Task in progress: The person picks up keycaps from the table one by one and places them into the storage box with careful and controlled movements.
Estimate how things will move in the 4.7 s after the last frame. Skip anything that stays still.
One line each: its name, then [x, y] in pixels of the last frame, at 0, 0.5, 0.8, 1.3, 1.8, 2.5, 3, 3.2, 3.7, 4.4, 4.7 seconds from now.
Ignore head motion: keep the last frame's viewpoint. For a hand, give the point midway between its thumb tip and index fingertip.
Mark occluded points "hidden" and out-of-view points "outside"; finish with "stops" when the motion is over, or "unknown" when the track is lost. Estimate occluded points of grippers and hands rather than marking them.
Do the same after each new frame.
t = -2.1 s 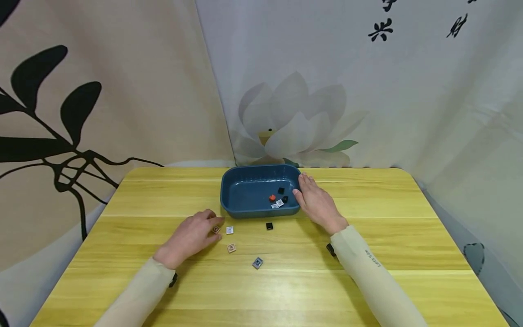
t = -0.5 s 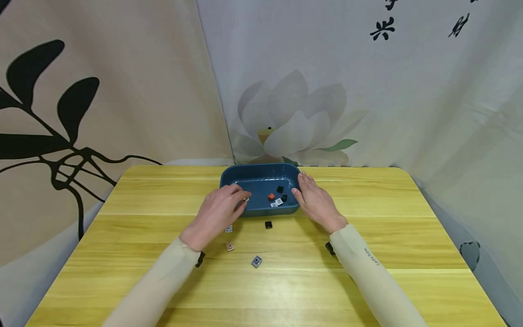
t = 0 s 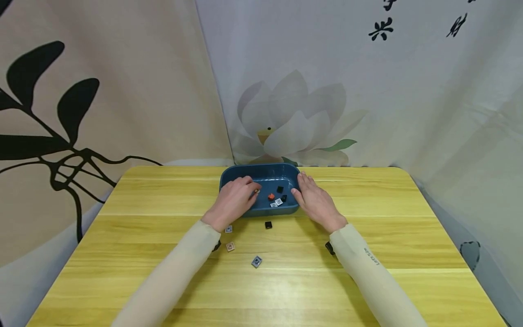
left hand: [254, 192] [255, 189] [254, 191] [257, 184] [250, 199] [240, 235] [235, 255] [233, 255] [226, 252] [222, 248] [227, 241]

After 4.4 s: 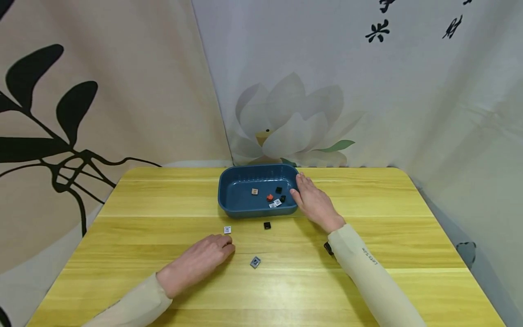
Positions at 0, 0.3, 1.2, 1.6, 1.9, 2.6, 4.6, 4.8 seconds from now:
left hand: [222, 248] [226, 241] [236, 215] [247, 200] [248, 193] [248, 192] [237, 201] [236, 206]

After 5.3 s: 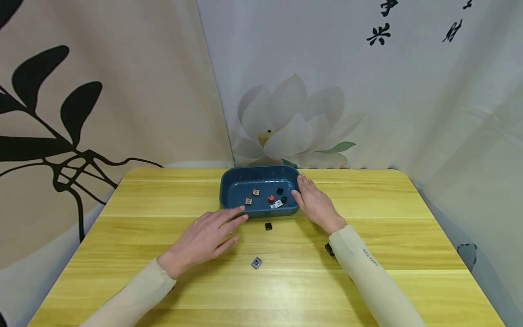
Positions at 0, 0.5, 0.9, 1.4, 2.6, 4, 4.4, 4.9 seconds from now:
white keycap: [230, 230] [230, 230] [230, 230] [228, 228] hidden hidden hidden [244, 200]
left hand: [238, 227] [236, 238] [235, 239] [226, 236] [220, 230] [241, 203] stops

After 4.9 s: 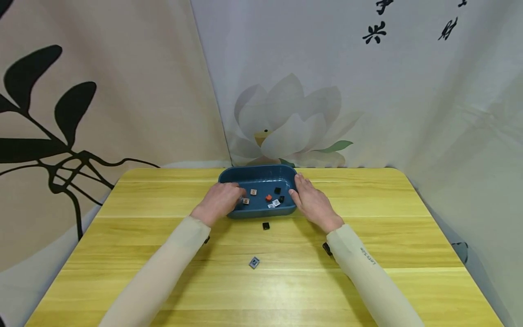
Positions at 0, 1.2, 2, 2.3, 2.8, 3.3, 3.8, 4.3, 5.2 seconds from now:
left hand: [239, 199] [248, 202] [265, 240] [266, 257] [263, 266] [257, 263] [251, 260] [253, 256] [247, 214]

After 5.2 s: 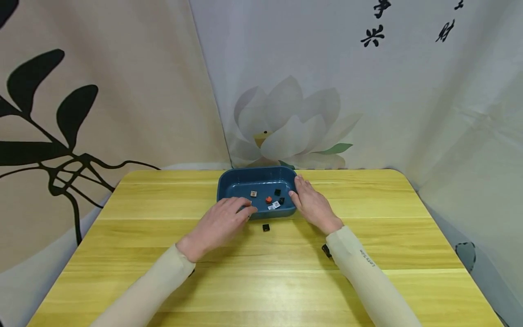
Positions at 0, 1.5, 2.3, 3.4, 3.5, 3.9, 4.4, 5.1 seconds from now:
left hand: [247, 216] [245, 191] [244, 190] [264, 213] [266, 217] [274, 231] [275, 239] [266, 239]

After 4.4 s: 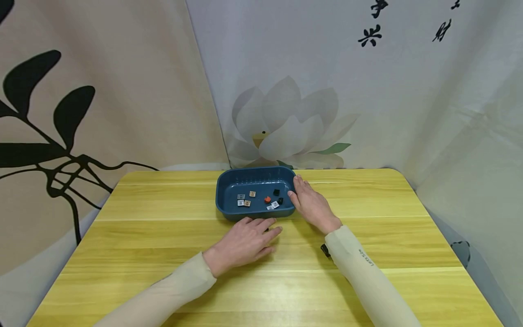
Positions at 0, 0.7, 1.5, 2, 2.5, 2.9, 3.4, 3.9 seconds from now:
black keycap: [264, 228] [263, 230] hidden hidden hidden hidden [260, 201] hidden
left hand: [273, 239] [264, 239] [254, 238] [254, 237] [257, 223] [255, 211] [257, 201] unknown

